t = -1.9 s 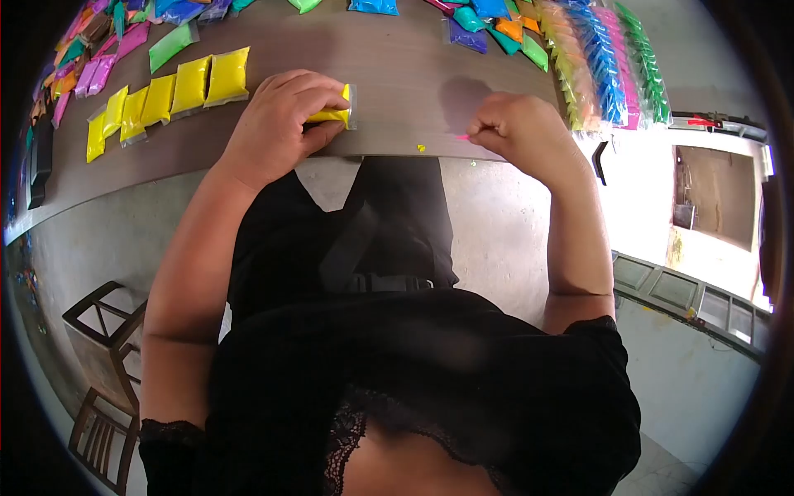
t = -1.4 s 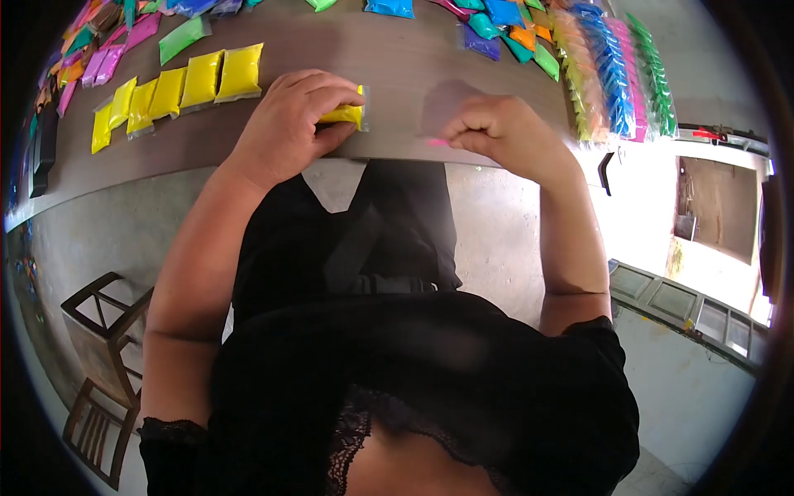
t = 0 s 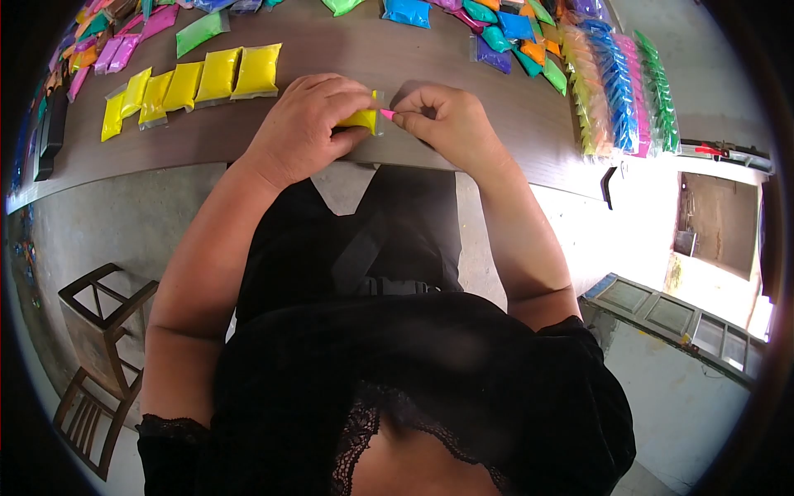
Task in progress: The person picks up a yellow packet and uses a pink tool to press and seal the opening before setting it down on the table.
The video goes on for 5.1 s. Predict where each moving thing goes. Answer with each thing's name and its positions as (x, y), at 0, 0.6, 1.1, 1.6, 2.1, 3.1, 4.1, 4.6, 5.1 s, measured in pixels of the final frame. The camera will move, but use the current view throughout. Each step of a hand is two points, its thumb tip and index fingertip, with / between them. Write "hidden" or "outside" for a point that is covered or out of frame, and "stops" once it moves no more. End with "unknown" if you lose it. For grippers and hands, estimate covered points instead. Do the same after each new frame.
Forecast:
small pink tool: (387, 114) (388, 109) (389, 103) (387, 103) (384, 109) (384, 106) (384, 98) (387, 92) (385, 101)
left hand: (355, 132)/(371, 103) (356, 135)/(370, 120) stops
right hand: (400, 120)/(403, 116) (400, 114)/(402, 112) (401, 110)/(402, 107) (400, 107)/(401, 106) (399, 111)/(398, 109) (408, 101)/(400, 98) (406, 100)/(399, 99) (411, 100)/(402, 97) (414, 104)/(399, 98)

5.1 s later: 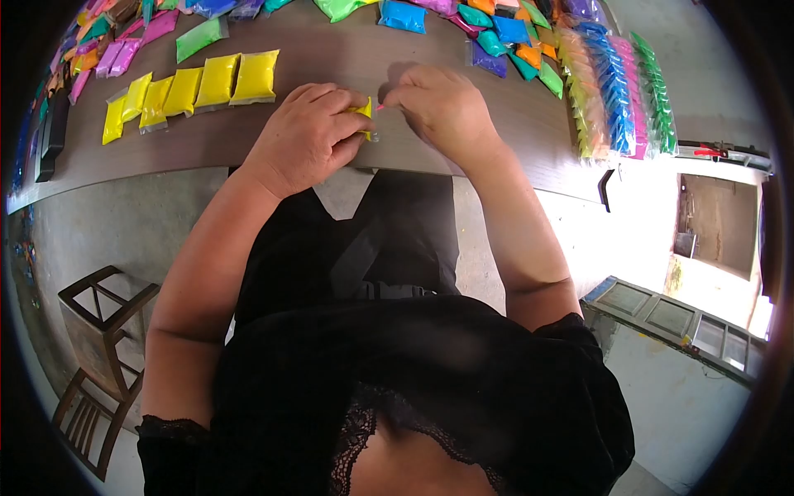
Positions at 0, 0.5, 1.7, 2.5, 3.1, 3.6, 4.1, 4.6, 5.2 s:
small pink tool: (381, 107) (379, 121) (383, 114) (386, 109) (386, 106) (391, 108) (390, 120) (385, 117) (381, 117)
left hand: (350, 139)/(364, 126) (350, 137)/(367, 106) (350, 141)/(356, 127) (358, 142)/(376, 115) (447, 336)/(440, 312) (352, 123)/(363, 93) (353, 137)/(363, 115) stops
right hand: (409, 109)/(395, 104) (404, 120)/(391, 119) (395, 116)/(393, 111) (396, 112)/(394, 108) (396, 112)/(398, 106) (403, 113)/(403, 109) (402, 123)/(402, 118) (398, 122)/(397, 118) (394, 123)/(393, 117)

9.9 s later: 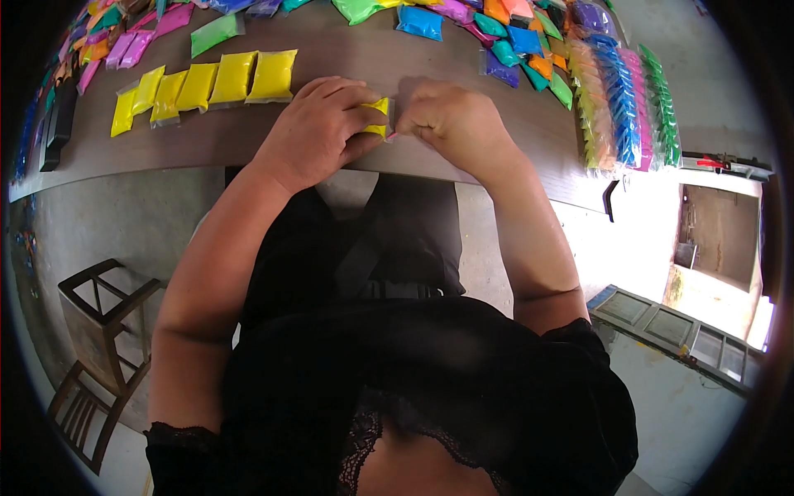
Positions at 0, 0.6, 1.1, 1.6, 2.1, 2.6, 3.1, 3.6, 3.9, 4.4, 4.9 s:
small pink tool: (393, 135) (391, 137) (401, 112) (402, 106) (395, 109) (394, 106) stops
right hand: (413, 128)/(404, 130) (415, 131)/(407, 131) (415, 121)/(409, 115) (417, 105)/(419, 101) (406, 111)/(404, 107) (407, 108)/(404, 104) (404, 109)/(403, 105) (405, 113)/(402, 107) (406, 112)/(402, 108) (413, 103)/(404, 101) (411, 104)/(402, 101)

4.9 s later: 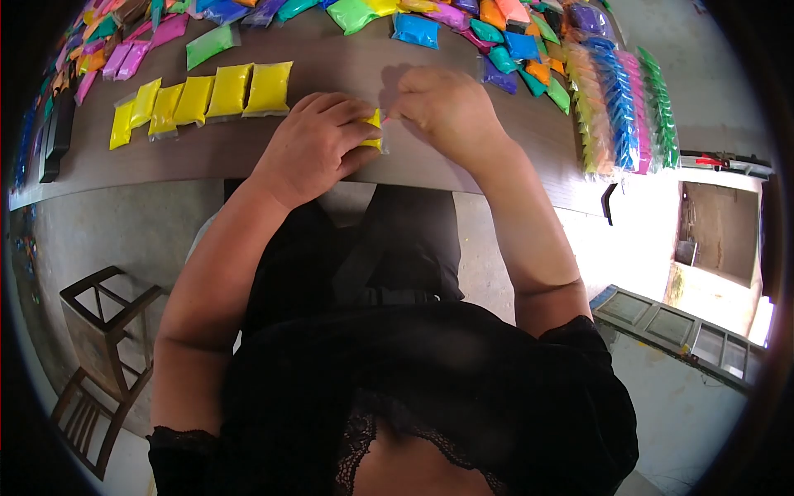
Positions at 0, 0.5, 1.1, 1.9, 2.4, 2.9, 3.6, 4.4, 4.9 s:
yellow packet: (370, 126) (368, 127) (350, 69) (365, 62) (342, 65) (359, 46) (355, 55) (342, 34) (343, 38)
small pink tool: (386, 119) (392, 124) (414, 41) (394, 43) (373, 37) (397, 28) (397, 31) (388, 42) (380, 49)
left hand: (364, 153)/(373, 135) (363, 154)/(372, 136) (325, 46)/(338, 48) (375, 43)/(372, 44) (320, 24)/(331, 32) (319, 7)/(321, 8) (364, 46)/(356, 35) (336, 16)/(349, 10) (341, 8)/(344, 5)
right hand: (408, 115)/(399, 112) (414, 121)/(403, 120) (400, 58)/(390, 51) (383, 52)/(373, 62) (362, 50)/(355, 61) (378, 41)/(375, 47) (373, 42)/(364, 41) (364, 52)/(362, 59) (356, 66)/(354, 75)

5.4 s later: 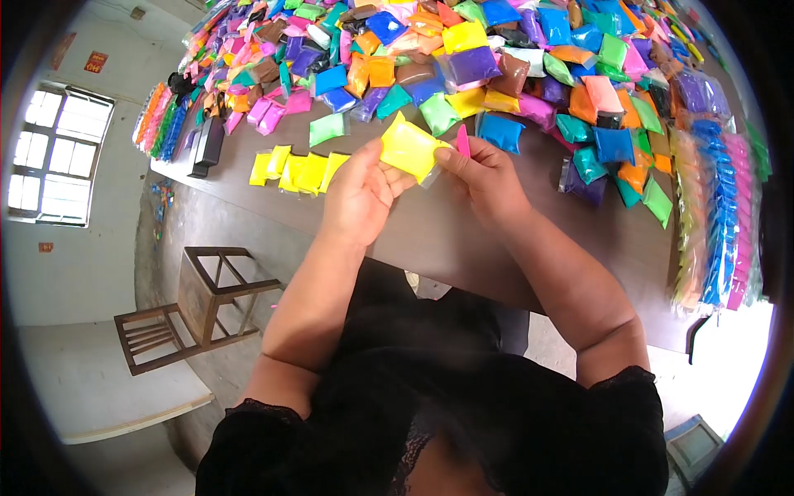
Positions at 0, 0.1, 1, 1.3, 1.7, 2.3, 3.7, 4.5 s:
yellow packet: (412, 149) (411, 151) (406, 167) (412, 171) (414, 170) (414, 168) (420, 180) (411, 177)
left hand: (369, 136)/(402, 128) (385, 145)/(404, 136) (384, 139)/(401, 137) (422, 171)/(420, 153) (426, 170)/(425, 155) (390, 145)/(415, 148) (425, 176)/(431, 168) (412, 157)/(414, 152)
right hand: (437, 151)/(438, 159) (437, 153)/(438, 158) (431, 167)/(432, 172) (435, 160)/(433, 160) (436, 156)/(434, 161) (435, 161)/(434, 160) (434, 162)/(430, 161) (426, 171)/(427, 168)

